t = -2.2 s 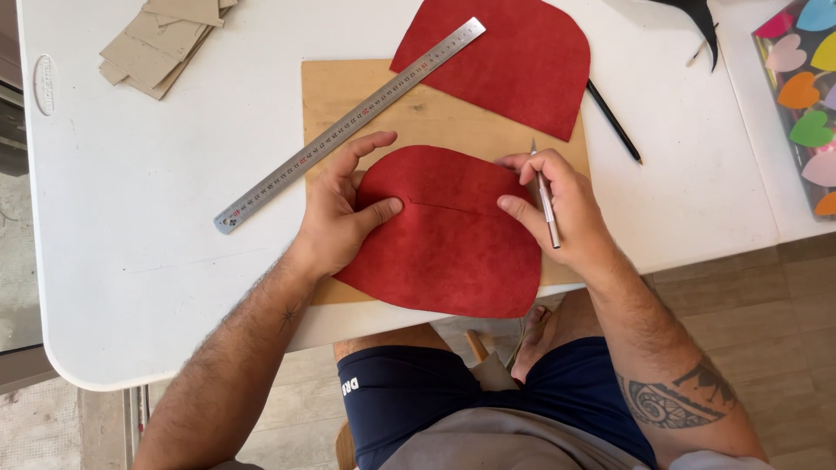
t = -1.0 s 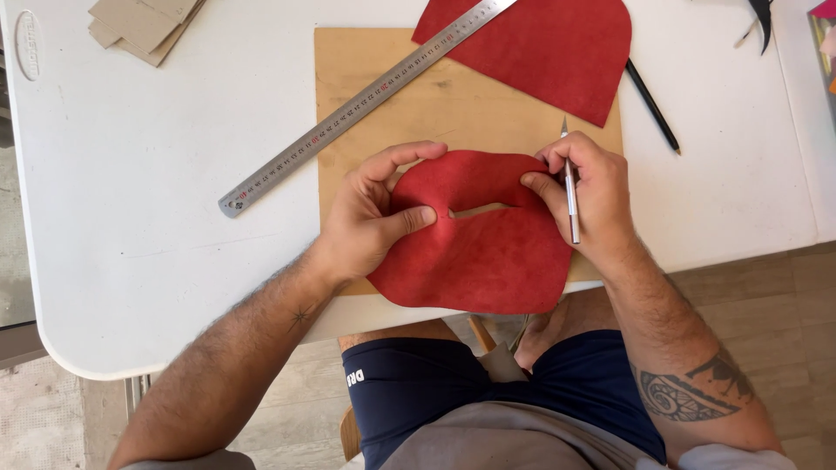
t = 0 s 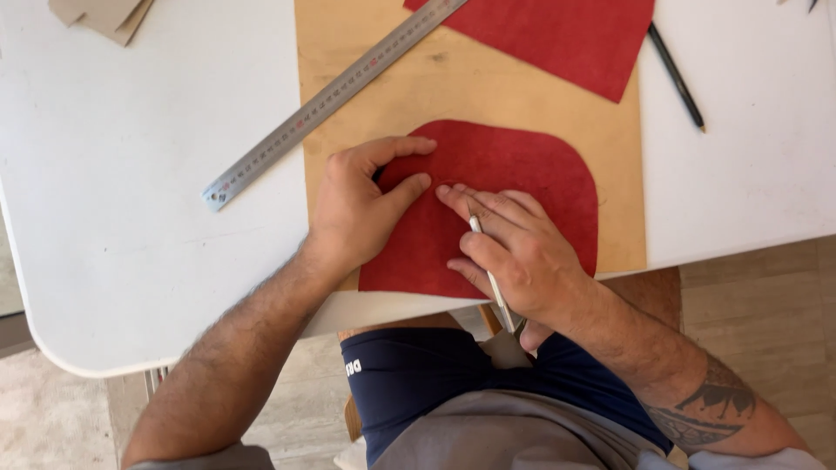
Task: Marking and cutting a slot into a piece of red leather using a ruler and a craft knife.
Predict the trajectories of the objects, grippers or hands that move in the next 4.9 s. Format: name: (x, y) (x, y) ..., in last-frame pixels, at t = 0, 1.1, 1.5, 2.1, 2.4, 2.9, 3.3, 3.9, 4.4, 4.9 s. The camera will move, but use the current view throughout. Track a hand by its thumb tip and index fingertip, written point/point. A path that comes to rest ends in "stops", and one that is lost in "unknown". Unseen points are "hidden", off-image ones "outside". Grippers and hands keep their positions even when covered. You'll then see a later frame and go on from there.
red leather piece with a slit: (481, 213) (481, 217) (481, 221) (468, 234) (473, 230) (472, 227) (471, 231) (464, 231) stops
silver craft knife: (490, 268) (486, 267) (514, 304) (561, 285) (565, 284) (570, 284) (565, 285) (555, 281) (581, 286) (624, 224)
left hand: (426, 177)/(435, 146) (420, 173)/(425, 123) (412, 178)/(409, 135) (503, 188)/(510, 143) (519, 161)/(524, 145) (529, 176)/(535, 145) (530, 170)/(544, 141) (514, 180)/(551, 147) (530, 189)/(542, 147) (533, 178)/(541, 144)
right hand: (441, 259)/(466, 250) (438, 258)/(460, 245) (468, 291)/(493, 286) (521, 275)/(542, 264) (525, 274)/(541, 261) (529, 272)/(550, 266) (528, 273)/(543, 262) (527, 261)/(549, 263) (547, 264)/(550, 259) (569, 207)/(558, 206)

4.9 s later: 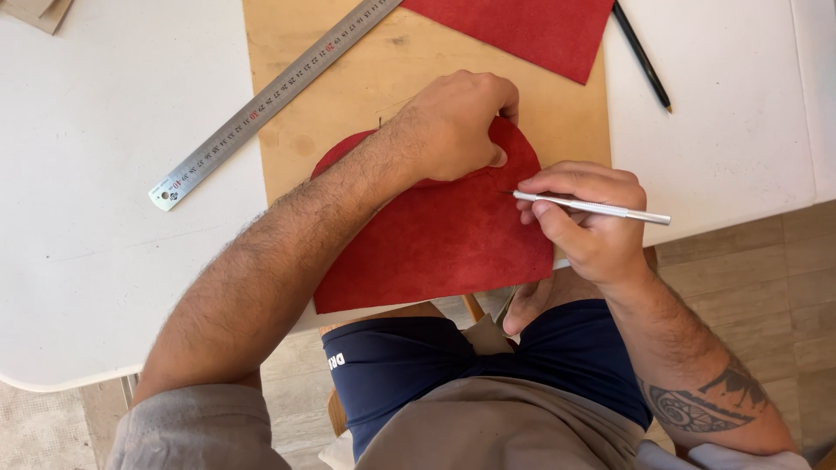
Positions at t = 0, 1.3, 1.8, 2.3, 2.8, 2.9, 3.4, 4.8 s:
silver craft knife: (588, 206) (571, 176) (560, 180) (562, 182) (564, 180) (562, 179) (562, 184) (565, 187)
left hand: (500, 162)/(506, 127) (465, 187)/(478, 152) (467, 185)/(478, 151) (467, 187)/(484, 157) (467, 187)/(485, 156) (467, 187)/(484, 157) (466, 188)/(485, 156) (467, 185)/(486, 148)
right hand: (533, 191)/(522, 190) (510, 169)/(509, 172) (504, 170)/(503, 172) (507, 172)/(504, 174) (505, 169)/(505, 172) (504, 169)/(504, 172) (506, 172)/(504, 174) (514, 176)/(507, 174)

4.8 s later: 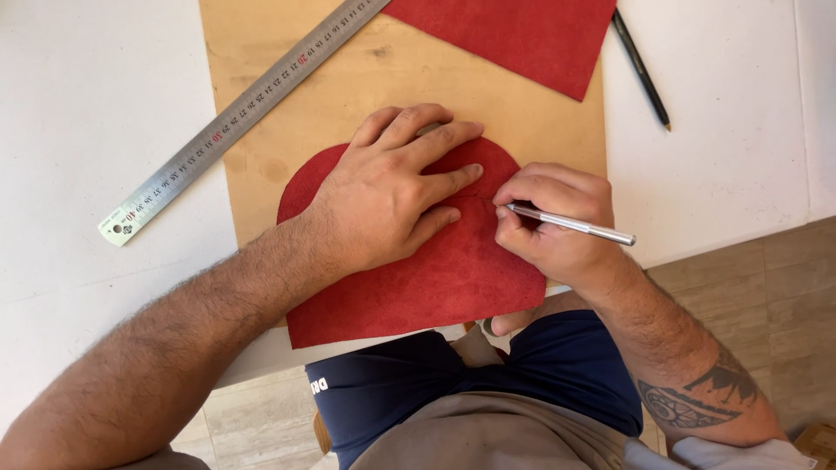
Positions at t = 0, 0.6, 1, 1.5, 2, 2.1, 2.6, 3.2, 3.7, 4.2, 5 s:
red leather piece with a slit: (410, 242) (425, 249) (422, 243) (415, 253) (422, 256) (424, 255) (427, 254) (425, 253) (436, 247) (428, 242) (430, 234)
silver craft knife: (564, 222) (659, 139) (721, 57) (686, 100) stops
left hand: (457, 212)/(477, 172) (439, 213)/(450, 141) (415, 207)/(416, 126) (424, 169)/(439, 113) (484, 189)/(508, 125) (485, 183)/(515, 120) (487, 175)/(513, 129) (414, 150)/(456, 83) (361, 237)/(339, 204) (363, 218)/(352, 197) (349, 206)/(358, 201)
right hand: (508, 202)/(501, 201) (689, 108)/(687, 83) (720, 98)/(740, 91) (442, 299)/(446, 242) (453, 290)/(453, 240) (453, 289)/(453, 242) (458, 285)/(454, 241) (460, 282)/(472, 243) (458, 280)/(470, 232) (459, 284)/(457, 216) (487, 249)/(490, 194)

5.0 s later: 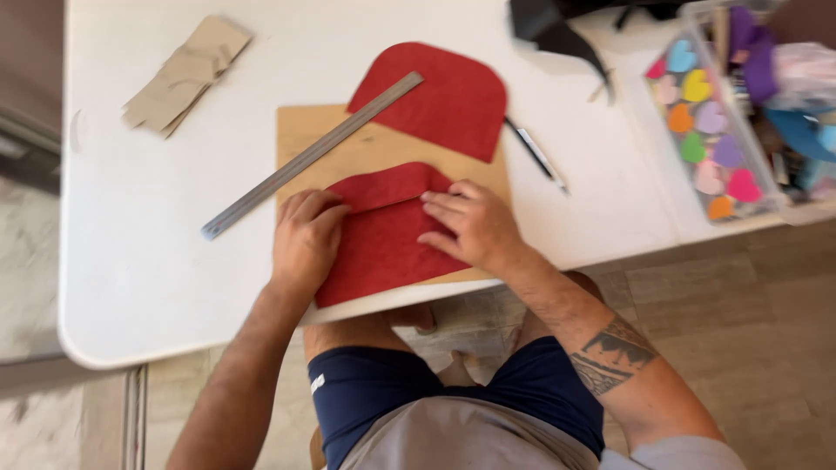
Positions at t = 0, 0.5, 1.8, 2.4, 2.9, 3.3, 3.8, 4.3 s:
left hand: (341, 214)/(347, 211) (326, 222)/(323, 179) (348, 210)/(335, 168) (329, 214)/(310, 173) (326, 236)/(337, 216) (328, 236)/(338, 214) (329, 238)/(331, 217) (337, 242)/(339, 214)
right hand: (421, 237)/(424, 207) (428, 220)/(427, 210) (429, 215)/(424, 209) (428, 219)/(427, 211) (429, 216)/(426, 206) (421, 224)/(414, 202) stops

